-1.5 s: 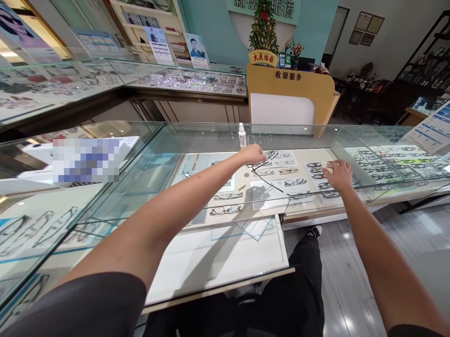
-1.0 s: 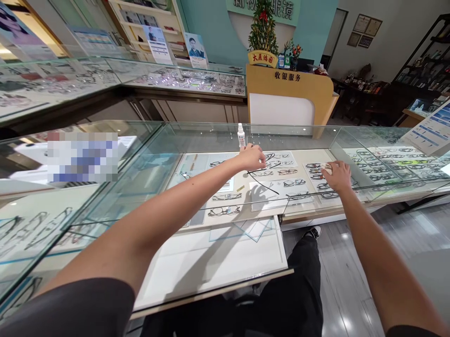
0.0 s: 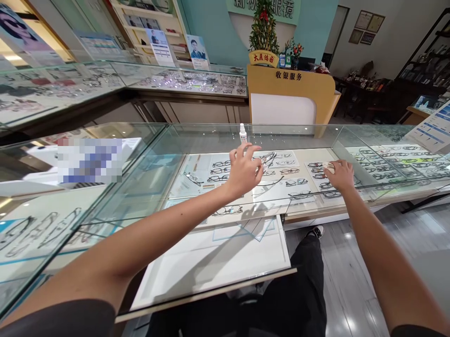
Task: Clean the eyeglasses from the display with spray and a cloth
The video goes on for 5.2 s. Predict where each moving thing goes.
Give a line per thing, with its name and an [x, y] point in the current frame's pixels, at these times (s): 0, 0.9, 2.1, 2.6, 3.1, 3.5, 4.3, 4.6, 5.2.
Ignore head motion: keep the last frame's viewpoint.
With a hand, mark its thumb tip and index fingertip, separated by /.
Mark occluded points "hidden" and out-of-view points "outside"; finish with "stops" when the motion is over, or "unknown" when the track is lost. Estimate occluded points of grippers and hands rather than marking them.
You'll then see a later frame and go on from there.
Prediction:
silver wire-framed eyeglasses: hidden hidden hidden [261, 157] [261, 157] [261, 157] [261, 207] [266, 246] [283, 122]
left hand: [261, 165]/[258, 171] [264, 156]/[264, 159] [268, 170]/[270, 172] [271, 212]/[271, 214] [268, 172]/[266, 167] [268, 173]/[267, 168] [256, 206]/[255, 208] [260, 234]/[262, 237] [275, 132]/[274, 133]

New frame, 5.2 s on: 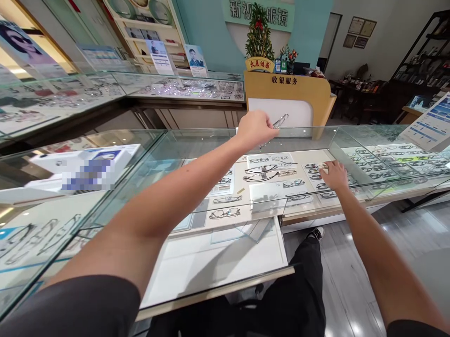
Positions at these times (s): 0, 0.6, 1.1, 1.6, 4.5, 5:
silver wire-framed eyeglasses: [277, 124] [259, 150] [261, 157] [263, 158] [255, 156] [255, 156]
left hand: [269, 134]/[269, 136] [252, 154]/[253, 155] [255, 162]/[255, 160] [258, 163]/[258, 159] [169, 156]/[154, 169] [172, 153]/[157, 167]

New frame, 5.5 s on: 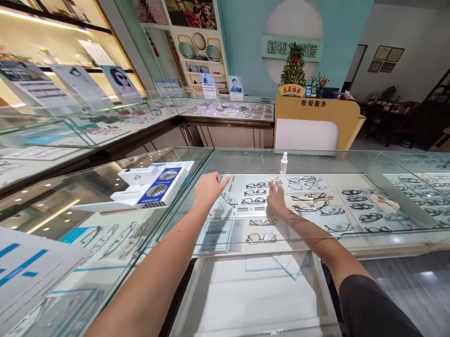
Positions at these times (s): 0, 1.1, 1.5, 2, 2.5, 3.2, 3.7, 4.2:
round dark-rimmed eyeglasses: [262, 238] [262, 238] [262, 238] [262, 238] [262, 238] [258, 228] [251, 235] [234, 250]
left hand: [227, 177]/[219, 184] [228, 177]/[215, 171] [228, 177]/[216, 171] [229, 177]/[216, 171] [229, 176]/[217, 171] [220, 185]/[213, 181] [192, 203]/[192, 205] [193, 204]/[188, 208]

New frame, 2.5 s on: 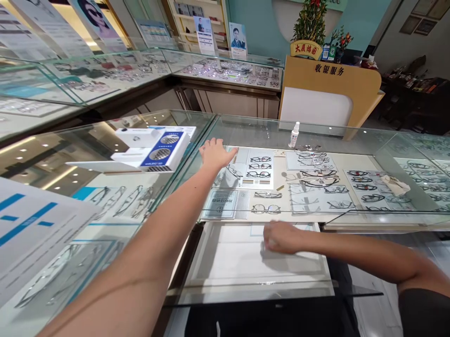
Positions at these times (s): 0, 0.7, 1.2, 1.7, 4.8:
round dark-rimmed eyeglasses: [266, 209] [262, 200] [257, 205] [246, 218] [265, 184]
left hand: [234, 147]/[221, 140] [225, 154]/[218, 151] [198, 170]/[197, 173] [199, 171]/[194, 175] [197, 171]/[192, 175]
right hand: [266, 244]/[265, 248] [266, 202]/[267, 201] unknown

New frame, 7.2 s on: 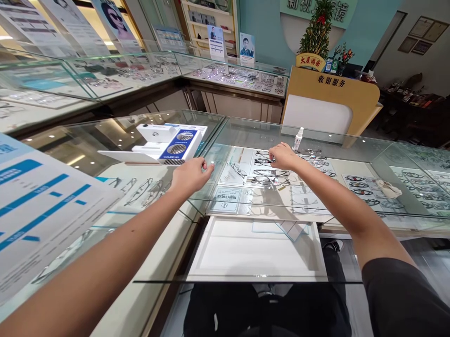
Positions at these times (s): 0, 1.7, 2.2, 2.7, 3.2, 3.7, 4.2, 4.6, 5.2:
black full-rim eyeglasses: hidden hidden hidden [260, 181] [238, 246] [266, 145] [266, 148] [270, 148] [270, 148]

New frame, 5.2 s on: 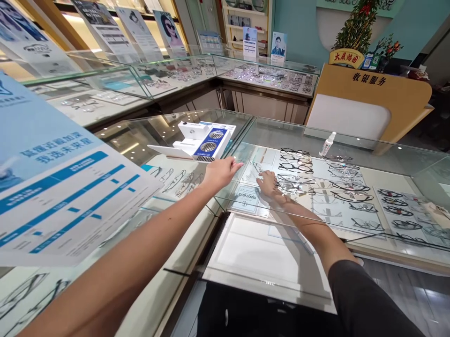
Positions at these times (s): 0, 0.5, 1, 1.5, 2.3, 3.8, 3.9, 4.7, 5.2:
rimless eyeglasses with dark arms: [257, 169] [256, 168] [253, 203] [251, 199] [249, 158] [261, 165] stops
white drawer with wooden front: [269, 262] [269, 262] [269, 262] [269, 262] [269, 262] [280, 257] [279, 254] [279, 237] [283, 232]
left hand: [242, 161]/[232, 170] [237, 163]/[234, 166] [234, 160]/[233, 163] [231, 164]/[229, 165] [231, 164]/[228, 165] [248, 274]/[262, 227] [246, 265]/[255, 222] [266, 222]/[236, 196] [274, 213]/[248, 191]
right hand: [258, 178]/[257, 176] [253, 170]/[255, 170] [252, 208]/[248, 204] [258, 203]/[251, 205] [245, 153]/[251, 168] [413, 205]/[418, 200] unknown

